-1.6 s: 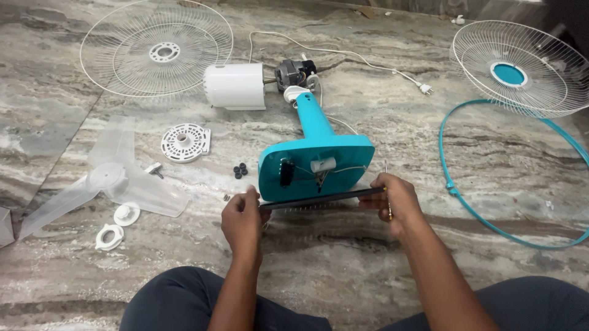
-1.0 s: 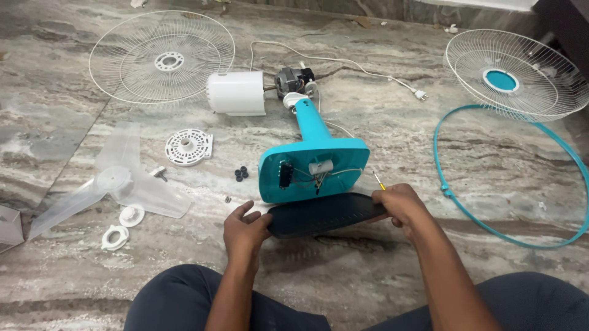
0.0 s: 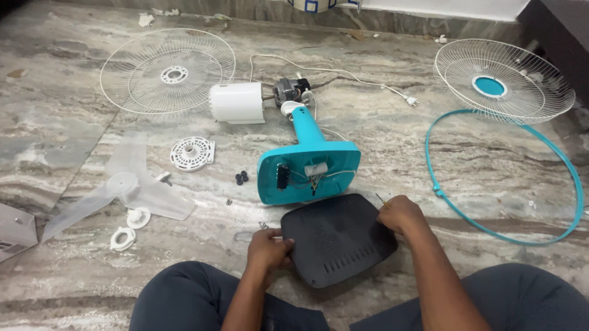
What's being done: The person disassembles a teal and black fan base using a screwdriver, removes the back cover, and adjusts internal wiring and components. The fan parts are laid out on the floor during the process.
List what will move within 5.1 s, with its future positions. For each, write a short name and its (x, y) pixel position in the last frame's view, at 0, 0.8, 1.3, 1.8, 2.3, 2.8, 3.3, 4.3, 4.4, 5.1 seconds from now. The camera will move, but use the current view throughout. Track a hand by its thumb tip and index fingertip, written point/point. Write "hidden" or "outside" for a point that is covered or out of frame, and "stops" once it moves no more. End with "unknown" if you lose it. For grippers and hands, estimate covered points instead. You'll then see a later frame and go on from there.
black vented base cover: (338, 240) (280, 223) (200, 216) (176, 233) (150, 248) (138, 248) (142, 251) (131, 234) (130, 231) (126, 243)
yellow-handled screwdriver: (382, 201) (351, 203) (286, 214) (238, 210) (207, 204) (200, 218) (181, 199) (192, 178) (192, 178) (261, 210)
left hand: (291, 241)/(288, 235) (218, 205)/(220, 210) (138, 221)/(137, 208) (120, 250)/(121, 244) (94, 277)/(97, 274) (84, 270)/(77, 260) (133, 250)/(98, 234) (163, 217)/(125, 206) (165, 216)/(128, 205) (221, 178)/(188, 167)
right hand: (380, 219)/(384, 217) (334, 217)/(342, 216) (267, 221)/(267, 205) (225, 213)/(223, 223) (196, 214)/(199, 220) (185, 222)/(200, 234) (179, 203)/(179, 191) (190, 183)/(189, 171) (191, 183)/(190, 171) (253, 216)/(256, 217)

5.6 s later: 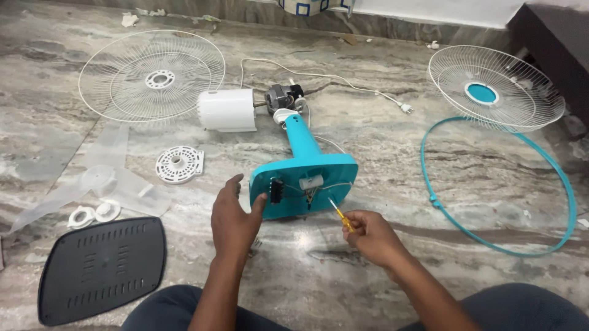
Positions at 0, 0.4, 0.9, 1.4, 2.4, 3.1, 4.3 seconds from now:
yellow-handled screwdriver: (342, 217) (334, 199) (334, 195) (327, 198) (328, 200) stops
left hand: (264, 195)/(239, 176) (294, 187)/(277, 196) (298, 189)/(302, 177) (302, 193)/(306, 174) (306, 185)/(307, 173) stops
right hand: (346, 236)/(339, 226) (334, 206)/(331, 204) (338, 204)/(331, 202) (326, 208)/(326, 206) (329, 209)/(327, 211) (327, 209)/(328, 209) (322, 211)/(324, 208)

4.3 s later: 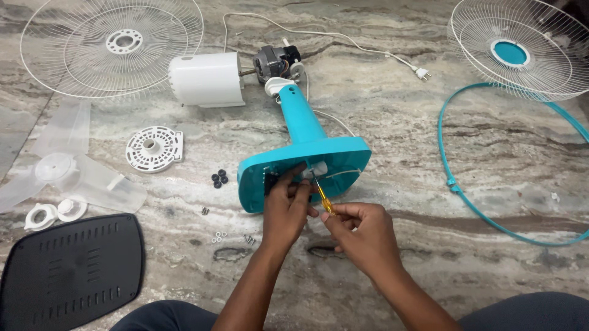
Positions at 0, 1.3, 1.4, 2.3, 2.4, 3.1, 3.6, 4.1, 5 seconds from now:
yellow-handled screwdriver: (327, 203) (327, 207) (327, 205) (322, 202) (321, 202) (380, 177) (388, 181) (421, 197) (428, 192)
teal fan base with stand and motor: (305, 156) (305, 156) (305, 156) (305, 156) (305, 156) (298, 158) (298, 158) (302, 165) (312, 172)
left hand: (307, 183)/(305, 165) (308, 184)/(306, 167) (308, 185)/(306, 167) (305, 187)/(297, 184) (296, 187)/(282, 193) (239, 191)/(231, 180) (227, 196)/(215, 180) (217, 208)/(199, 185) (247, 213)/(218, 173)
right hand: (324, 215)/(326, 209) (334, 207)/(318, 208) (332, 208)/(319, 208) (323, 215)/(314, 209) (322, 213)/(312, 208) (368, 170)/(368, 178) (372, 173)/(373, 160) (396, 184)/(392, 161) (390, 198)/(390, 176)

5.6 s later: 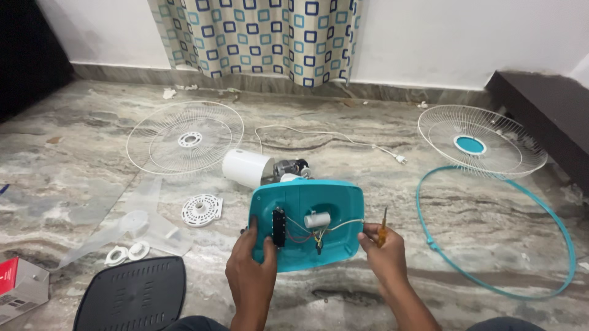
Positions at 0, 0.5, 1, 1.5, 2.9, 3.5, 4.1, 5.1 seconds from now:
yellow-handled screwdriver: (382, 233) (371, 242) (374, 243) (341, 260) (329, 255) stops
left hand: (267, 239)/(253, 218) (268, 257)/(261, 244) (272, 258)/(269, 249) (302, 243)/(303, 230) (309, 229)/(313, 225) (309, 235)/(310, 225) (308, 231)/(312, 229) (309, 239)/(314, 229)
right hand: (359, 236)/(361, 230) (354, 249)/(357, 245) (357, 246)/(362, 241) (340, 276)/(337, 275) (332, 259)/(323, 265) (334, 259)/(321, 264) (327, 260)/(320, 264) (327, 259)/(330, 260)

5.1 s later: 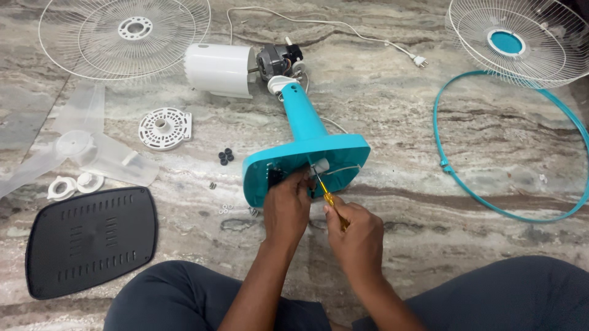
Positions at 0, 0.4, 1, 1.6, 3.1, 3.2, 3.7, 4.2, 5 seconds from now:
yellow-handled screwdriver: (329, 198) (328, 196) (330, 192) (334, 186) (321, 194) (323, 191) (328, 195) (325, 189) (330, 191)
right hand: (327, 206)/(330, 207) (339, 199)/(322, 198) (334, 197)/(332, 184) (344, 188)/(332, 187) (324, 200)/(313, 203) (326, 198)/(321, 192) (325, 200)/(331, 186) (325, 197)/(324, 189) (325, 201)/(332, 187)

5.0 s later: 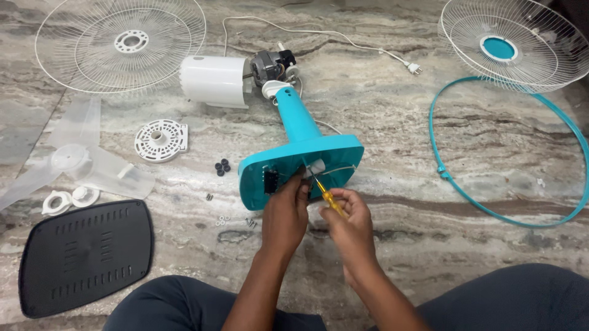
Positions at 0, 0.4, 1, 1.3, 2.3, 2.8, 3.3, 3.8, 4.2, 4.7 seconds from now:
right hand: (322, 207)/(329, 193) (327, 200)/(332, 186) (330, 194)/(315, 201) (327, 198)/(313, 205) (324, 204)/(325, 190) (338, 190)/(324, 200) (329, 196)/(324, 189) (325, 200)/(327, 184) (333, 200)/(321, 191) (328, 205)/(321, 184)

